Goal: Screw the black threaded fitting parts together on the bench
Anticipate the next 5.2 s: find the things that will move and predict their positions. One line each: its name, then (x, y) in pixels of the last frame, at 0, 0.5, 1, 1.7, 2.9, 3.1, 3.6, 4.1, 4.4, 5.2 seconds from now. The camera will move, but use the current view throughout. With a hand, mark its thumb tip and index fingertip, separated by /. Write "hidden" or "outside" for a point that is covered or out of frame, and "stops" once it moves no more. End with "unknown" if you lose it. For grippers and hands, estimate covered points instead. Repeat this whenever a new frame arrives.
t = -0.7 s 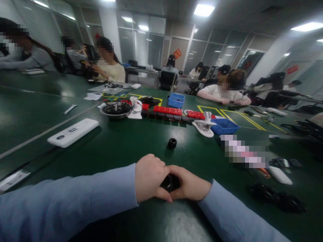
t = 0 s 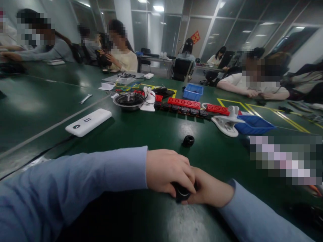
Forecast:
left hand: (176, 196)/(193, 196) (179, 208)/(187, 183) (186, 206)/(180, 179) (188, 202)/(178, 179) (172, 200)/(193, 200) (173, 202)/(191, 194) (182, 207)/(181, 184) (187, 206)/(178, 185) (191, 212)/(177, 184) (169, 200)/(189, 190)
right hand: (179, 206)/(170, 184) (179, 212)/(171, 182) (179, 210)/(172, 185) (168, 201)/(173, 180) (173, 210)/(170, 182) stops

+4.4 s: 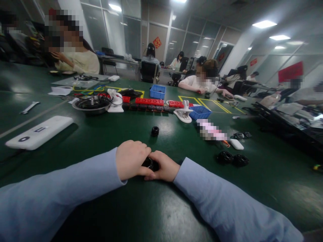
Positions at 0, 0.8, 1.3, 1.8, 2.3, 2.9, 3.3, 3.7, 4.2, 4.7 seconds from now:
left hand: (155, 175)/(144, 161) (139, 173)/(154, 162) (140, 174)/(153, 161) (146, 176)/(146, 161) (148, 176)/(142, 161) (158, 170)/(139, 161) (141, 176)/(153, 162) (141, 171)/(152, 160) (149, 173)/(143, 160) (154, 170)/(140, 159)

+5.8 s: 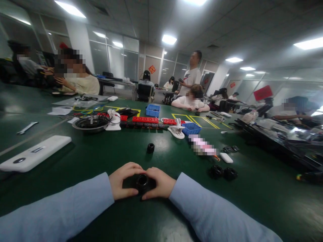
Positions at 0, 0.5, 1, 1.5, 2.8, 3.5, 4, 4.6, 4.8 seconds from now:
left hand: (137, 191)/(145, 173) (138, 192)/(149, 178) (136, 196)/(148, 179) (147, 192)/(141, 179) (136, 188)/(150, 176) (138, 191)/(147, 176) (147, 192)/(140, 177) (147, 190)/(138, 178) (147, 189)/(141, 173)

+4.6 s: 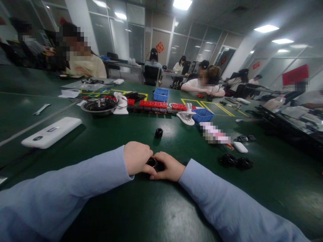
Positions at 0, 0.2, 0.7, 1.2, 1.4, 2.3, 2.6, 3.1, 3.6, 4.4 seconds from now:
left hand: (156, 173)/(146, 161) (156, 172)/(149, 157) (146, 175)/(163, 166) (145, 173)/(160, 166) (148, 174)/(159, 163) (155, 176)/(152, 162) (154, 177)/(153, 162) (149, 177)/(158, 157) (145, 172)/(160, 166) (150, 175)/(157, 163)

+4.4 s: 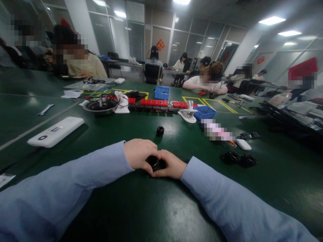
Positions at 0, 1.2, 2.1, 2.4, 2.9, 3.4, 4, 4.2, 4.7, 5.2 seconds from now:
left hand: (151, 173)/(158, 160) (159, 170)/(152, 158) (146, 168)/(161, 163) (146, 169)/(161, 163) (148, 171)/(161, 161) (151, 171)/(159, 160) (154, 173)/(157, 160) stops

